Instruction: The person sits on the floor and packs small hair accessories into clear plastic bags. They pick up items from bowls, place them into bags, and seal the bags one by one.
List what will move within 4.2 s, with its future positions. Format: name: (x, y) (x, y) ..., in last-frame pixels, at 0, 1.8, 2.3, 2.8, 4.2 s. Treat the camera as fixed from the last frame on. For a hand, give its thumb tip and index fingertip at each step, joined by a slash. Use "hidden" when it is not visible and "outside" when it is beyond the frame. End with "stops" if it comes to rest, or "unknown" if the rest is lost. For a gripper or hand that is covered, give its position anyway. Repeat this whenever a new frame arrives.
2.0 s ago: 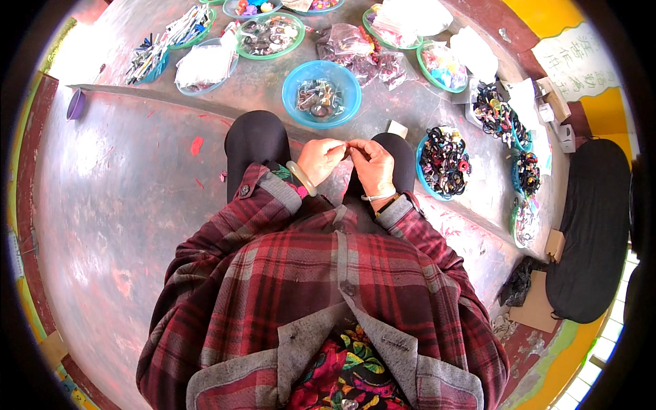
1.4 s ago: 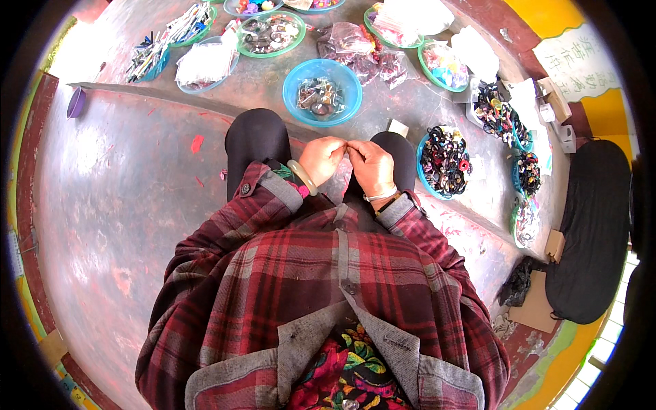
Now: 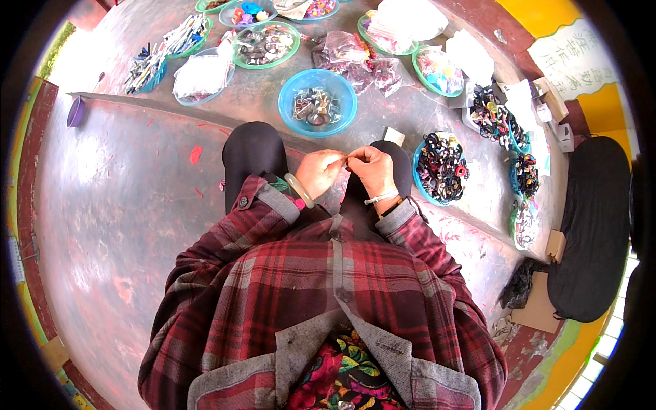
left hand: (340, 162)/(344, 158) (329, 151)/(338, 154) (333, 151)/(342, 155) (327, 145)/(338, 146) (338, 155)/(345, 154)
right hand: (351, 159)/(349, 159) (433, 232)/(431, 229) (425, 238)/(420, 238) (371, 168)/(370, 156) (359, 165)/(357, 157)

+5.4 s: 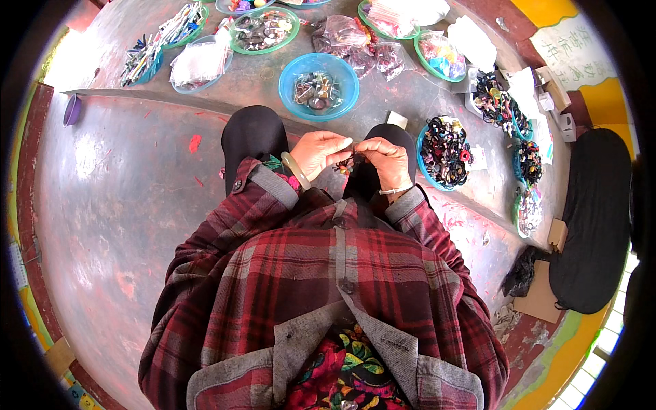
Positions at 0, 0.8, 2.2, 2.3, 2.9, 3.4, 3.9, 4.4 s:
dark hair tie with colorful beads: (347, 163) (345, 157) (349, 162) (348, 162) (351, 163) (345, 142) (355, 127) hidden
left hand: (342, 138)/(348, 140) (344, 137)/(350, 142) (352, 147)/(353, 147) (351, 147)/(352, 148) (346, 139)/(352, 143) (327, 122)/(337, 121) (321, 128)/(328, 126) (319, 125)/(326, 123)
right hand: (365, 153)/(360, 148) (366, 142)/(363, 141) (363, 151)/(362, 149) (363, 152)/(362, 149) (372, 144)/(368, 145) (356, 154)/(351, 149) (367, 132)/(360, 132) (341, 118)/(329, 124)

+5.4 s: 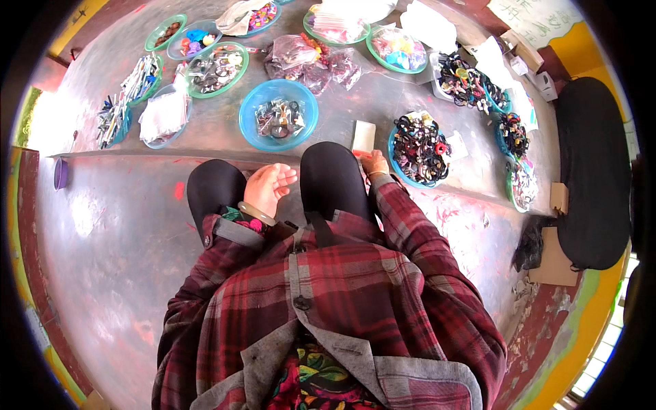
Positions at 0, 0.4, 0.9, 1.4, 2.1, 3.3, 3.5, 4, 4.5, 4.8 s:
stack of clear plastic bags with red strip: (364, 138) (364, 139) (358, 118) (297, 163) (311, 179) (313, 177) (310, 177) (309, 175) (302, 176) (309, 179)
left hand: (276, 166)/(286, 168) (282, 168)/(291, 172) (284, 166)/(292, 169) (290, 160)/(300, 153) (311, 177)/(317, 168) (317, 181)/(322, 171) (315, 180)/(320, 169) (314, 178)/(315, 162) (308, 178)/(310, 166) (311, 183)/(316, 173)
right hand: (362, 156)/(373, 153) (361, 154)/(373, 153) (361, 128)/(367, 128) (312, 173)/(318, 169) (316, 171)/(330, 173) (318, 160)/(319, 159) (314, 167)/(317, 164) (316, 161)/(324, 162) (314, 167)/(317, 160) (317, 167)/(318, 163)

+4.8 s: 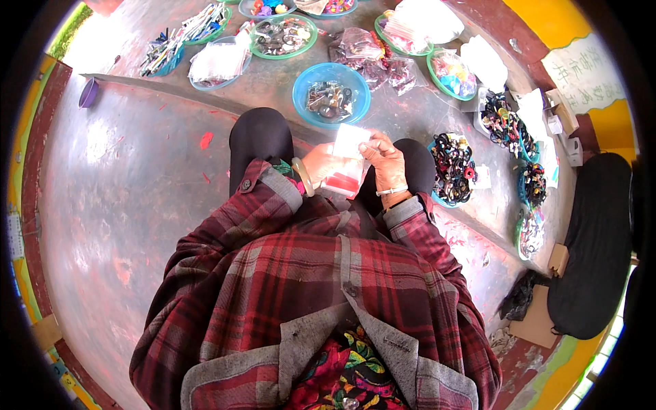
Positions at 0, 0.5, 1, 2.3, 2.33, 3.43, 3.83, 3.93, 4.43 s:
stack of clear plastic bags with red strip: (346, 160) (347, 157) (347, 155) (346, 156) (346, 156) (340, 164) (334, 159) (329, 149) (339, 131)
single clear plastic bag with red strip: hidden hidden hidden hidden hidden (356, 152) (379, 144) (380, 147) (343, 159)
left hand: (353, 161)/(359, 155) (353, 156)/(358, 150) (343, 141)/(354, 145) (346, 142)/(356, 146) (346, 142)/(356, 146) (350, 179)/(358, 160) (343, 169)/(348, 154) (338, 158)/(341, 144) (329, 135)/(343, 131)
right hand: (362, 149)/(364, 145) (368, 145)/(365, 140) (365, 152)/(357, 137) (365, 151)/(364, 143) (364, 152)/(362, 144) (360, 147)/(358, 140) (390, 132)/(385, 130) (387, 134)/(380, 132) (353, 152)/(347, 149)

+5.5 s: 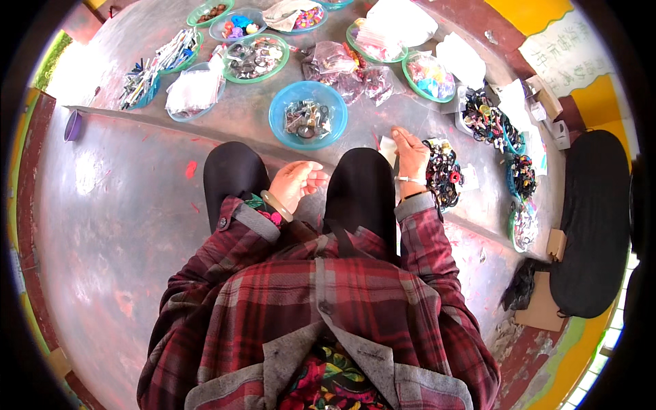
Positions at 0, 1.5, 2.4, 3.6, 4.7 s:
single clear plastic bag with red strip: (316, 182) (328, 160) (324, 164) (324, 168) (314, 160)
left hand: (309, 163)/(320, 167) (321, 172)/(324, 170) stops
right hand: (393, 134)/(394, 130) (337, 173)/(333, 173) (332, 179)/(329, 175) (333, 178)/(328, 175) (327, 180)/(333, 180)

